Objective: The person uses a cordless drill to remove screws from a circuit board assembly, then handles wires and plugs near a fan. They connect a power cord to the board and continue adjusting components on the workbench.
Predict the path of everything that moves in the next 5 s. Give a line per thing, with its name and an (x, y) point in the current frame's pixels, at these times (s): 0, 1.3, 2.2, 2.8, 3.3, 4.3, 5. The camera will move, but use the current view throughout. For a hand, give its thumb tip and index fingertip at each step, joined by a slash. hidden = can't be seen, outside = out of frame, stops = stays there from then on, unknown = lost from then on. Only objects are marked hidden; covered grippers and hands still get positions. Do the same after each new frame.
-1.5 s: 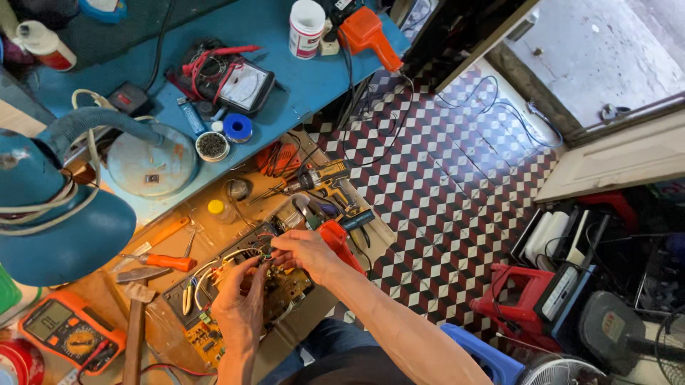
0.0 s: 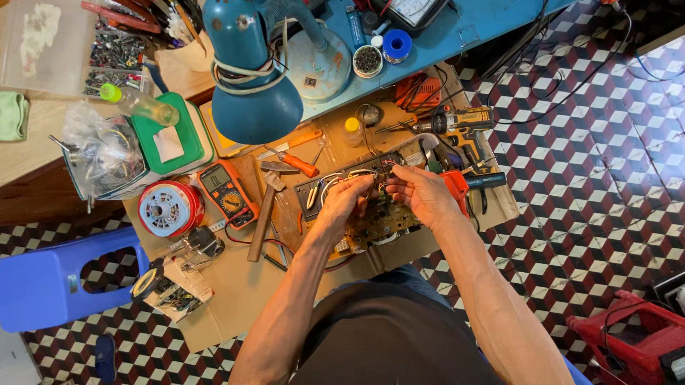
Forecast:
left hand: (366, 179)/(373, 191) (382, 190)/(381, 181) (378, 195)/(379, 188) (374, 197)/(375, 191) (376, 197)/(376, 190) (386, 187)/(386, 178) (386, 185)/(385, 178)

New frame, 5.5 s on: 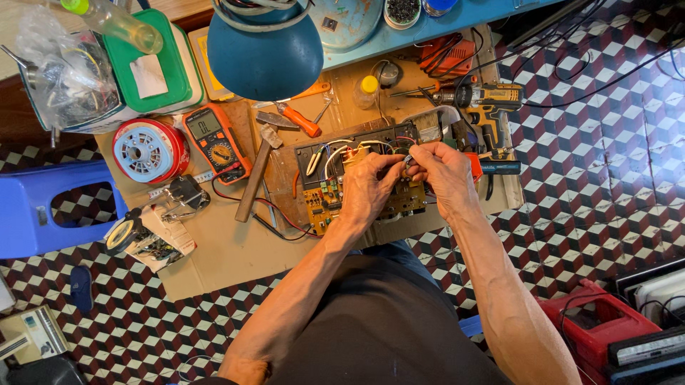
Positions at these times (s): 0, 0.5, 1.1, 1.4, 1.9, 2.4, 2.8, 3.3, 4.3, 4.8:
left hand: (400, 165)/(399, 155) (405, 167)/(401, 158) (401, 172)/(399, 150) (387, 182)/(384, 158) (414, 185)/(427, 153) (522, 317)/(533, 301) outside outside outside outside
right hand: (416, 149)/(412, 153) (421, 151)/(416, 154) (423, 152)/(417, 153) (439, 155)/(429, 156) (474, 290)/(469, 280) outside outside outside outside outside

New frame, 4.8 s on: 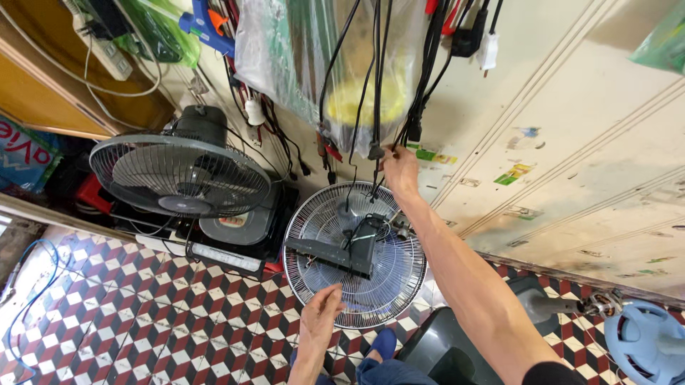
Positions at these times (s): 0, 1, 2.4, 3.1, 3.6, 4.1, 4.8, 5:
black power cord: (401, 134) (444, 189) (444, 235) (434, 158) (424, 136) (386, 186) (384, 249) (375, 257)
left hand: (336, 290)/(340, 286) (387, 210)/(378, 176) (246, 150)/(248, 165) (354, 148)/(356, 141) (356, 148)/(355, 143) (350, 148)/(355, 135) (336, 136)/(343, 125) (328, 141)/(336, 131)
right hand: (385, 150)/(384, 154) (427, 216)/(424, 229) (451, 250)/(444, 253) (417, 217)/(417, 211) (398, 219)/(397, 224) (375, 267)/(378, 274) (375, 313)/(374, 319) (368, 337)/(368, 342)

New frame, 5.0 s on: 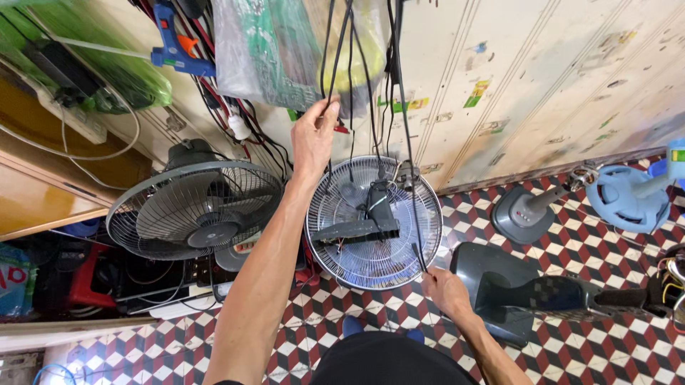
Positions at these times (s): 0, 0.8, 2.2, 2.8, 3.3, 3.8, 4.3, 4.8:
black power cord: (412, 192) (437, 249) (421, 190) (395, 211) (413, 246) (407, 283) (415, 323) (371, 291)
left hand: (337, 106)/(336, 99) (330, 149)/(324, 140) (395, 294)/(387, 295) (410, 186)/(388, 179) (404, 209)/(408, 215) (390, 272)/(389, 279) (337, 317)/(338, 322) (366, 291)/(362, 261)
right hand: (427, 275)/(428, 280) (443, 298)/(440, 308) (407, 153)/(398, 158) (389, 273)/(396, 279) (433, 290)/(452, 297) (437, 300)/(446, 313) (537, 291)/(531, 304) (360, 281)/(359, 302)

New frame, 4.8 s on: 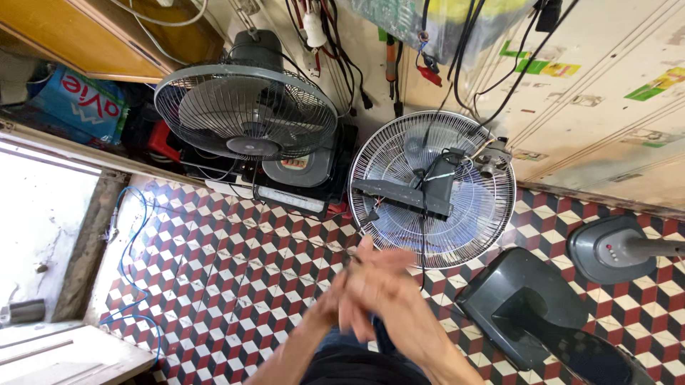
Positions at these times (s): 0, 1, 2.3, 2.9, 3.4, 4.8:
black power cord: (375, 289) (308, 225) (360, 236) (365, 244) (369, 236) (345, 249)
left hand: (370, 284)/(385, 245) (287, 238)/(270, 250) (376, 213)/(391, 226) (375, 172)/(389, 177) (379, 168)/(394, 172) (359, 185)/(373, 190)
right hand: (363, 281)/(352, 300) (346, 90)/(358, 85) (391, 132)/(387, 141) (379, 222)/(392, 198) (381, 207)/(392, 189) (356, 247)/(363, 238)

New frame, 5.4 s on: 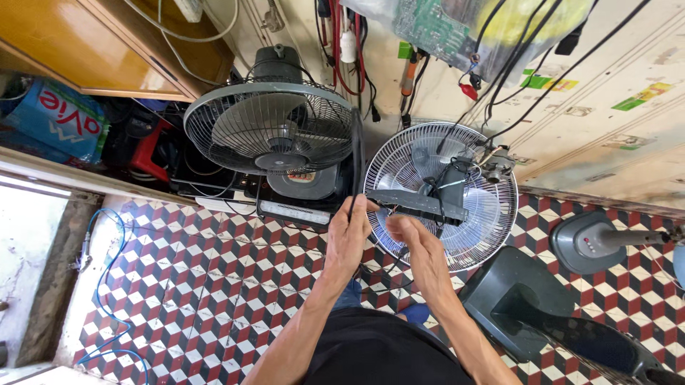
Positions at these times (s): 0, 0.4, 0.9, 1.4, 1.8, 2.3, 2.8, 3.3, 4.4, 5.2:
black power cord: (362, 214) (320, 203) (293, 222) (383, 203) (338, 162) (410, 98) (421, 81) (445, 86) (436, 72) (437, 71)
clear plastic bag with green circuit board: (428, 24) (428, 24) (428, 24) (428, 24) (428, 24) outside outside outside outside outside
left hand: (359, 199)/(374, 213) (325, 198)/(348, 209) (193, 186)/(223, 198) (234, 198)/(246, 211) (220, 23)/(220, 13) outside outside outside outside outside
right hand: (406, 223)/(389, 222) (348, 264)/(339, 259) (373, 226)/(365, 226) (416, 204)/(412, 212) (349, 148)/(361, 130) (379, 2)/outside (432, 6)/outside (464, 3)/outside (468, 13)/outside (461, 18)/outside

